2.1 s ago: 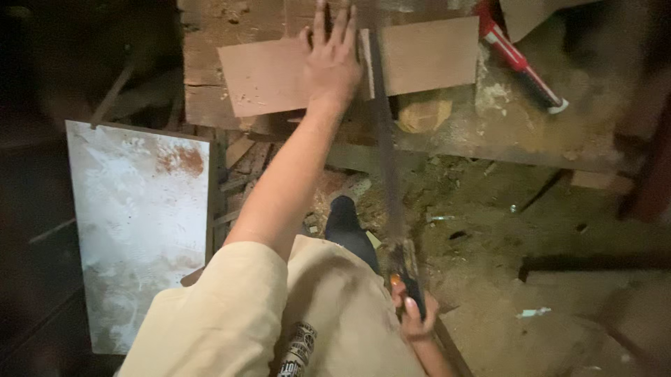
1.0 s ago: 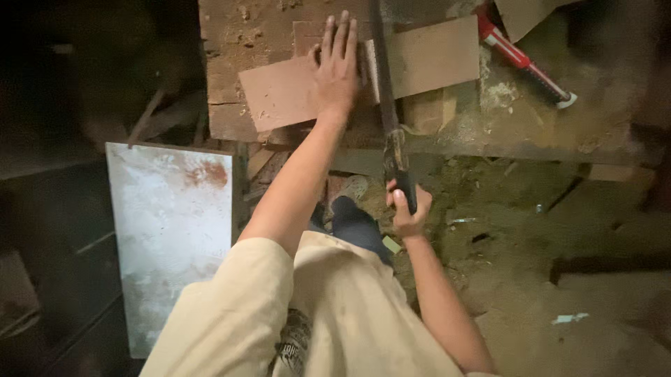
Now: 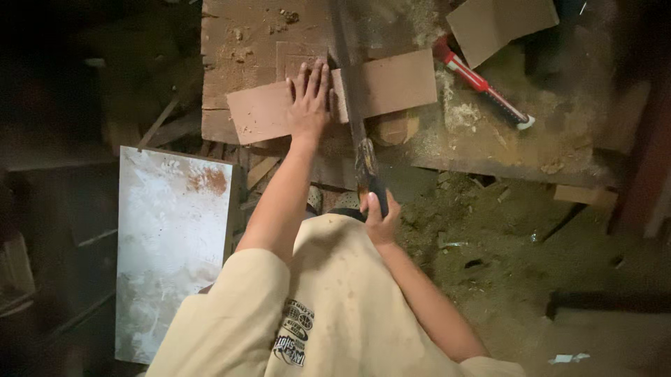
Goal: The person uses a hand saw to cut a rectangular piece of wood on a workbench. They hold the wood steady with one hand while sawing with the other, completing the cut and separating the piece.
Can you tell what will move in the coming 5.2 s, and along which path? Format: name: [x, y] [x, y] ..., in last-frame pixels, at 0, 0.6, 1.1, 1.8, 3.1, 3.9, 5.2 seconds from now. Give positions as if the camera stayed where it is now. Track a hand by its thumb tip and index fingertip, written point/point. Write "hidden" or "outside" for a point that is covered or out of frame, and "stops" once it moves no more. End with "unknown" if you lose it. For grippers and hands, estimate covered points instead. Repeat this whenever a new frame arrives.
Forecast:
hand saw with black handle: [355, 115] [348, 120] [350, 108] [353, 106] [356, 112] [361, 144] [357, 114]
left hand: [332, 89]/[324, 62] [330, 90]/[322, 62] [333, 92]/[326, 63] [336, 77]/[330, 49] [335, 77]/[325, 48] stops
right hand: [373, 192]/[368, 201] [340, 206]/[351, 204] [358, 194]/[360, 191] [361, 182]/[363, 182] [359, 197]/[362, 197] [365, 240]/[369, 242] [359, 200]/[361, 203]

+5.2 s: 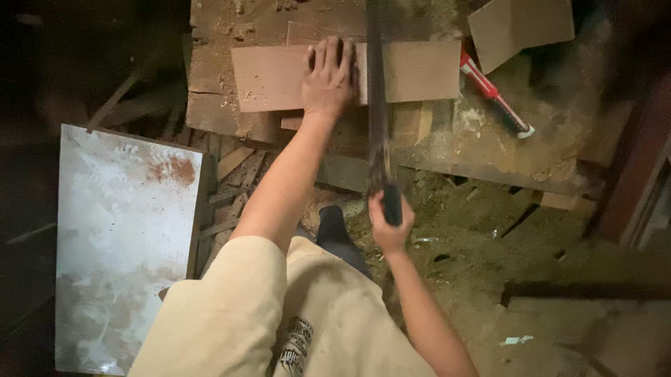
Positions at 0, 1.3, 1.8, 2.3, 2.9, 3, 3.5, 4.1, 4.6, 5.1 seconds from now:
hand saw with black handle: [377, 110] [378, 106] [381, 136] [378, 171] [375, 137] [376, 160] [379, 113] [379, 105] [377, 143] [379, 157]
left hand: [349, 64]/[346, 35] [348, 65]/[348, 34] [347, 66]/[344, 37] [338, 74]/[342, 39] [337, 71]/[345, 39] [337, 72]/[344, 38] [339, 66]/[348, 34] [341, 74]/[349, 38] [338, 73]/[351, 37] [345, 72]/[357, 37]
right hand: [376, 200]/[378, 203] [373, 187]/[374, 187] [386, 235]/[383, 239] [385, 276]/[385, 276] [374, 236]/[373, 234] [378, 261]/[378, 258] [375, 203]/[374, 202] [375, 180]/[373, 180] [375, 238]/[376, 242] [375, 253]/[375, 254]

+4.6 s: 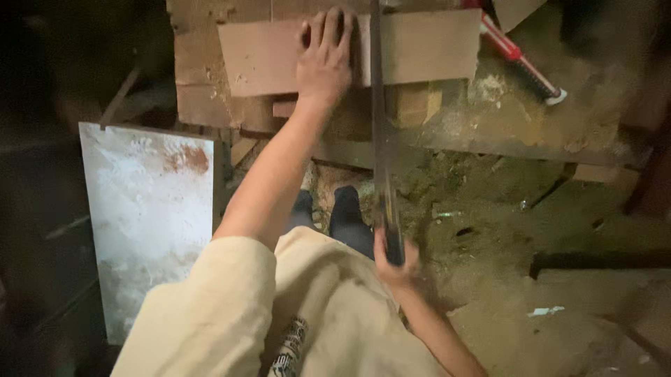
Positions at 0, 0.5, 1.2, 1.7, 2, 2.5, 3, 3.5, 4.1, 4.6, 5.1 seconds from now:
hand saw with black handle: [381, 131] [384, 146] [390, 138] [393, 96] [394, 170] [391, 112] [388, 102] [389, 174] [437, 114] [385, 111] [377, 114]
left hand: [335, 55]/[346, 14] [343, 53]/[352, 13] [345, 53]/[353, 11] [346, 46]/[355, 6] [346, 55]/[353, 14] [337, 53]/[353, 11] [341, 57]/[348, 13] [342, 61]/[346, 18] [347, 43]/[343, 7] [349, 46]/[342, 8] [346, 55]/[344, 13]
right hand: [381, 233]/[382, 237] [381, 248]/[382, 249] [392, 244]/[393, 245] [389, 179]/[387, 178] [399, 281]/[397, 279] [388, 206]/[387, 220] [387, 192]/[386, 200] [395, 277]/[394, 275] [417, 212]/[419, 206] [395, 207]/[394, 205] [380, 210]/[383, 210]

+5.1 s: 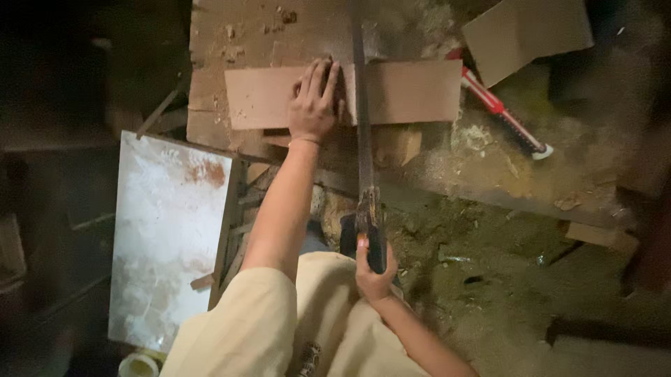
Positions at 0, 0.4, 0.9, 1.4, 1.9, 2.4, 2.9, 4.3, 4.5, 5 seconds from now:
hand saw with black handle: [365, 152] [361, 153] [361, 147] [367, 140] [367, 187] [373, 139] [367, 192] [373, 132] [370, 132] [366, 130]
left hand: [337, 97]/[335, 62] [338, 96]/[334, 62] [343, 94]/[335, 59] [347, 100]/[337, 59] [342, 98]/[351, 56] [340, 98]/[345, 74] [329, 101]/[337, 62] [330, 80]/[325, 50] [345, 86]/[337, 52] [321, 139]/[336, 68]
right hand: [362, 244]/[366, 244] [352, 247]/[356, 248] [355, 242]/[357, 241] [365, 241]/[367, 241] [356, 316]/[360, 289] [376, 247]/[366, 241] [377, 311]/[367, 302] [389, 226]/[376, 224] [389, 225]/[374, 224] [386, 222]/[372, 223]

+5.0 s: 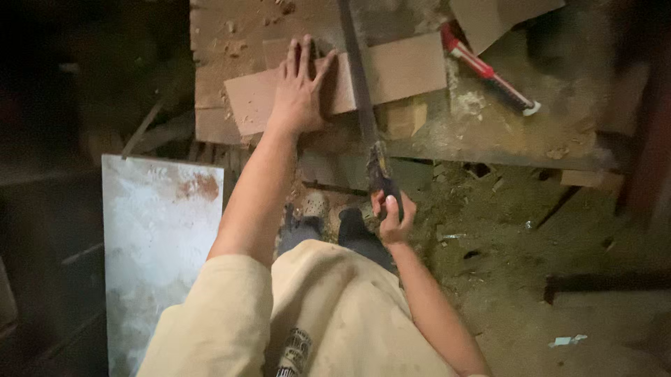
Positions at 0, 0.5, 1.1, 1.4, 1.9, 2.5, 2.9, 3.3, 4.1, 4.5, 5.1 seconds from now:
hand saw with black handle: [366, 110] [366, 115] [356, 125] [355, 127] [355, 108] [360, 139] [359, 154] [360, 132] [361, 109] [370, 184] [367, 146]
left hand: [321, 126]/[330, 54] [316, 110]/[328, 49] [333, 79]/[332, 52] [320, 96]/[329, 52] [315, 93]/[329, 57] [315, 85]/[324, 56] [317, 81]/[324, 52] [318, 83]/[325, 54] [319, 90]/[328, 57] [314, 84]/[324, 54] [314, 84]/[324, 51]
right hand: [394, 198]/[380, 202] [393, 200]/[381, 204] [369, 214]/[360, 220] [372, 224]/[362, 229] [372, 200]/[362, 210] [380, 231]/[370, 245] [375, 248]/[365, 254] [385, 220]/[372, 231] [374, 198]/[364, 206] [396, 293]/[386, 290] [386, 243]/[377, 243]

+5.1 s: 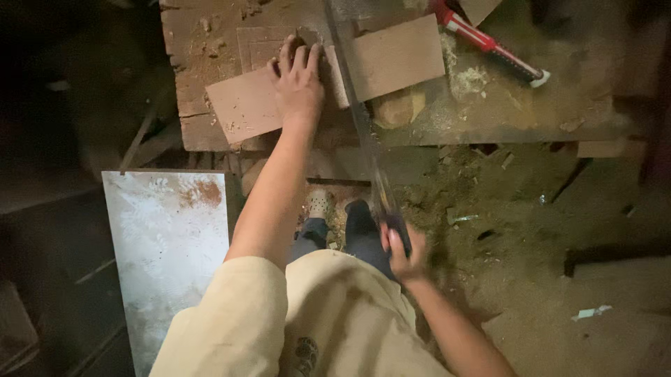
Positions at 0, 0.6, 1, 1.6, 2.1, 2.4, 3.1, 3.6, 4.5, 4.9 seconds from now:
hand saw with black handle: [365, 136] [349, 104] [372, 171] [372, 176] [345, 87] [353, 88] [436, 74] [413, 67] [435, 67] [449, 83]
long rectangular wooden board: [328, 78] [321, 76] [321, 74] [317, 79] [323, 85] [322, 88] [318, 79] [319, 79] [345, 88] [360, 108]
left hand: [305, 78]/[312, 43] [304, 69]/[307, 40] [301, 75]/[303, 44] [303, 75]/[303, 46] [302, 77]/[308, 48] [306, 81]/[315, 53] [311, 72]/[312, 44] [316, 61]/[311, 46] [351, 81]/[346, 65] outside
right hand: [393, 232]/[385, 232] [375, 182]/[367, 189] [414, 278]/[404, 280] [412, 280]/[404, 283] [382, 150]/[370, 162] [382, 158]/[370, 167] [447, 171]/[458, 172] [450, 158]/[468, 140] [495, 93]/[512, 86] outside

